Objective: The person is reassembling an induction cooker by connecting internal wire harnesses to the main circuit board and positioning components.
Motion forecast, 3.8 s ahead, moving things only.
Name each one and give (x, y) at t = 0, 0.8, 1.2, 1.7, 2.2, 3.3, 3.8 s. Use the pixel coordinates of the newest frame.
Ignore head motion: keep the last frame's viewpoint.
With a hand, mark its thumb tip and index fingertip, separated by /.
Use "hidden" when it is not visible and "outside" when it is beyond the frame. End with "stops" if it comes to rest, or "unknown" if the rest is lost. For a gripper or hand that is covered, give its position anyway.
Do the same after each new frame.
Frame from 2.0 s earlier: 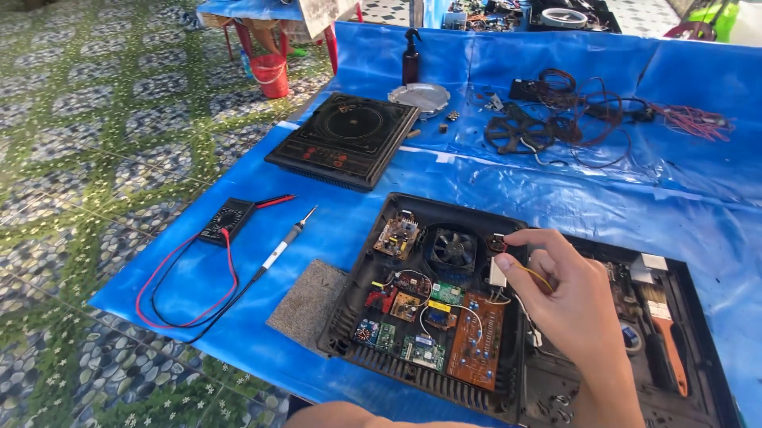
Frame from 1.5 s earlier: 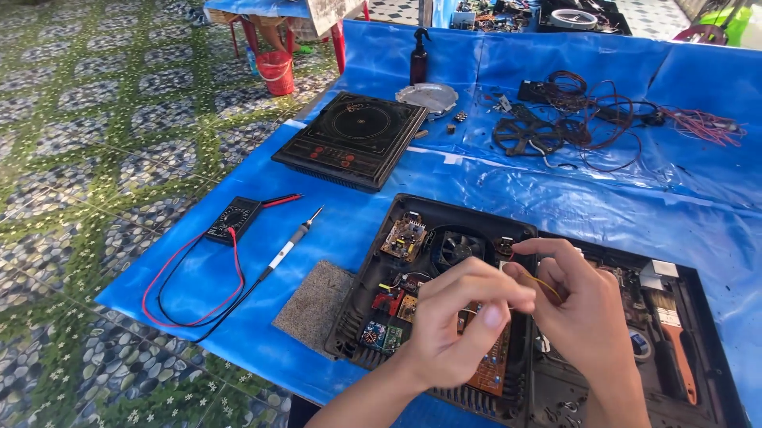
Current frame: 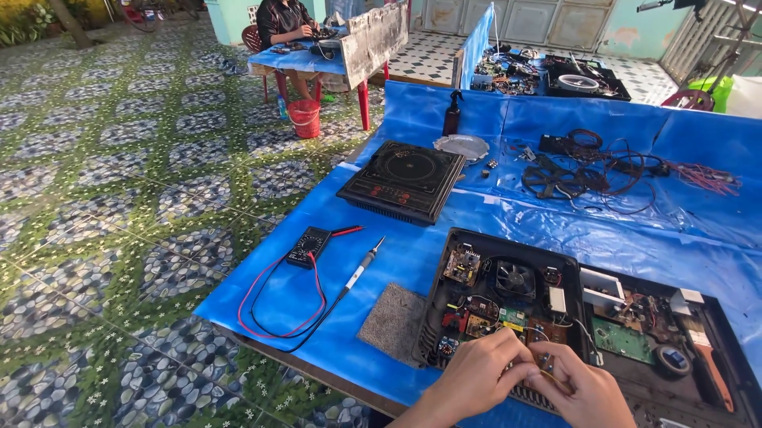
short yellow wire: (549, 376) (565, 359) (612, 296) (606, 289) (604, 284) (600, 278) (602, 268)
left hand: (534, 365)/(528, 365) (561, 355)/(552, 349) (612, 295)/(605, 290) (599, 280)/(588, 278) (594, 279)/(582, 278) (589, 261)/(576, 267) (584, 252)/(574, 254)
right hand: (534, 377)/(537, 349) (571, 355)/(564, 358) (620, 302)/(614, 298) (612, 303)/(611, 299) (619, 290)/(618, 287) (606, 293)/(601, 287) (614, 289)/(615, 292)

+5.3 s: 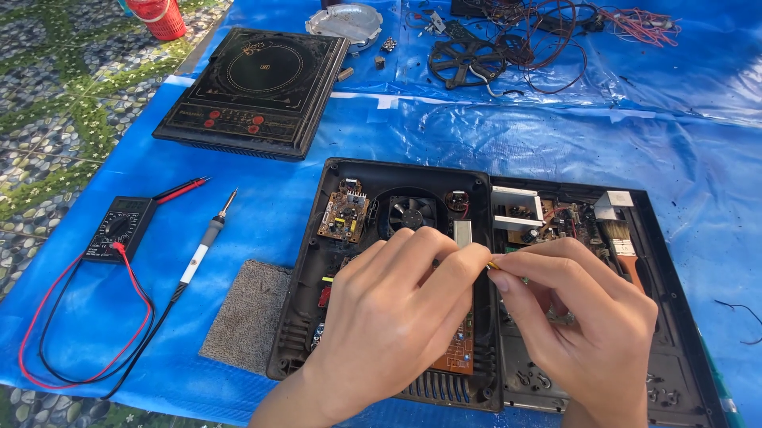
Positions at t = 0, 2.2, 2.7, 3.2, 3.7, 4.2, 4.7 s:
short yellow wire: (494, 266) hidden (478, 281) (486, 286) (492, 290) (498, 289) (504, 290)
left hand: (470, 262)/(482, 257) (455, 342)/(483, 308) (435, 277)/(448, 287) (458, 285)/(471, 280) (465, 289)/(484, 277) (460, 273)/(484, 273) (465, 277)/(478, 288)
right hand: (501, 268)/(499, 267) (551, 284)/(545, 270) (492, 290)/(487, 283) (493, 295)/(484, 290) (506, 292)/(503, 293) (512, 302)/(517, 304) (498, 299)/(500, 281)

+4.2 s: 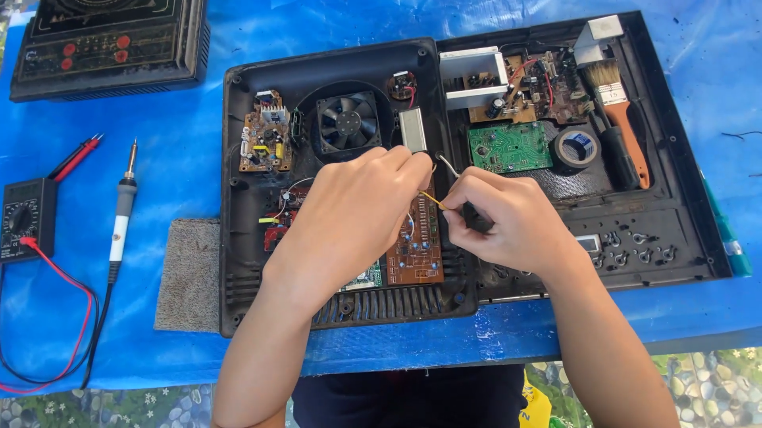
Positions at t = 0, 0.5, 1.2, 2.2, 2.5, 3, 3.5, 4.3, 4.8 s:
short yellow wire: (433, 201) (438, 202) (393, 220) (397, 228) (394, 230) (398, 234) (393, 236) (402, 239) (407, 241)
left hand: (383, 194)/(410, 188) (390, 198)/(403, 208) (311, 221)/(324, 232) (304, 244)/(324, 245) (296, 245)/(322, 242) (298, 249)/(323, 249) (298, 245)/(317, 246) (321, 232)/(328, 253) (318, 234)/(327, 251)
right hand: (455, 210)/(458, 213) (437, 212)/(436, 191) (435, 231)/(431, 211) (434, 230)/(432, 214) (433, 228)/(432, 214) (433, 223)/(432, 218) (430, 232)/(429, 214) (432, 226)/(448, 225) (433, 227)/(444, 222)

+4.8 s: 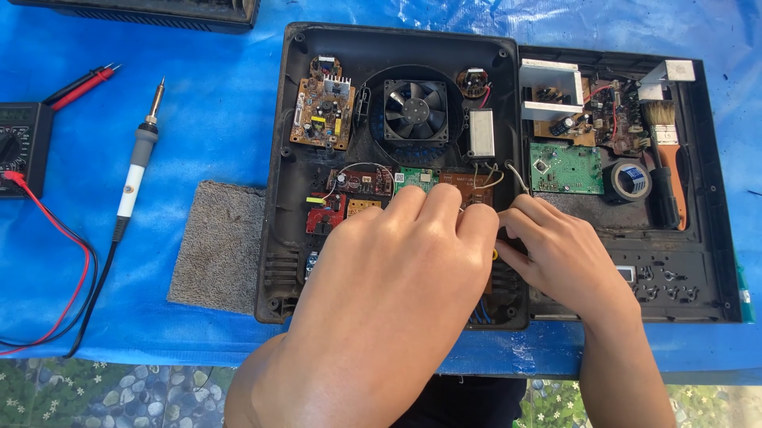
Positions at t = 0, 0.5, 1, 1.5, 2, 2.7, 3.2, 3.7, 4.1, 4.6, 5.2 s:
short yellow wire: (495, 253) (493, 255) (488, 246) (487, 248) (489, 251) (488, 251) (488, 252) (487, 254) (490, 253) (494, 252) (526, 254)
left hand: (436, 238)/(451, 259) (437, 242)/(452, 260) (413, 261)/(445, 251) (405, 272)/(445, 255) (406, 274)/(446, 259) (406, 276)/(449, 259) (412, 271)/(449, 257) (421, 254)/(446, 255) (391, 260)/(441, 257) (397, 259)/(446, 255) (442, 259)/(488, 251)
right hand: (495, 238)/(509, 235) (495, 242)/(504, 234) (496, 245)/(499, 237) (495, 246)/(496, 233) (495, 246)/(493, 234) (495, 246)/(495, 238) (496, 247)/(495, 239) (508, 236)/(500, 229) (664, 266)/(674, 180) outside/(736, 158) (565, 286)/(567, 224)

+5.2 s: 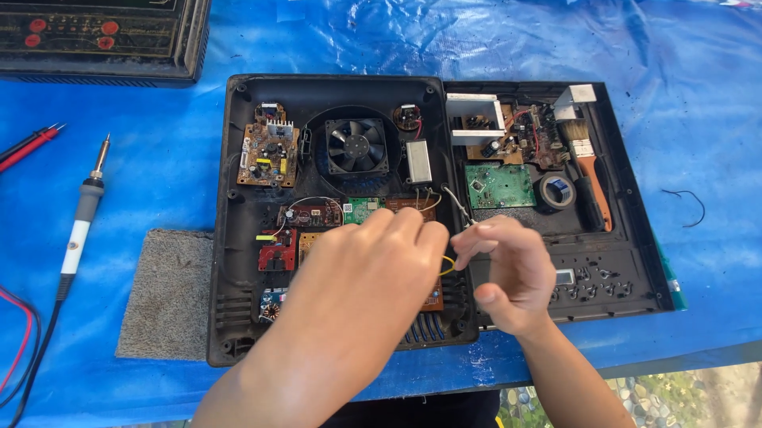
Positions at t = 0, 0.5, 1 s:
short yellow wire: (450, 265) (445, 259) (440, 253)
left hand: (378, 278)/(415, 266) (472, 226)/(510, 140) (246, 195)/(480, 61)
right hand: (483, 290)/(481, 235) (463, 251)/(460, 246) (460, 256)/(461, 252)

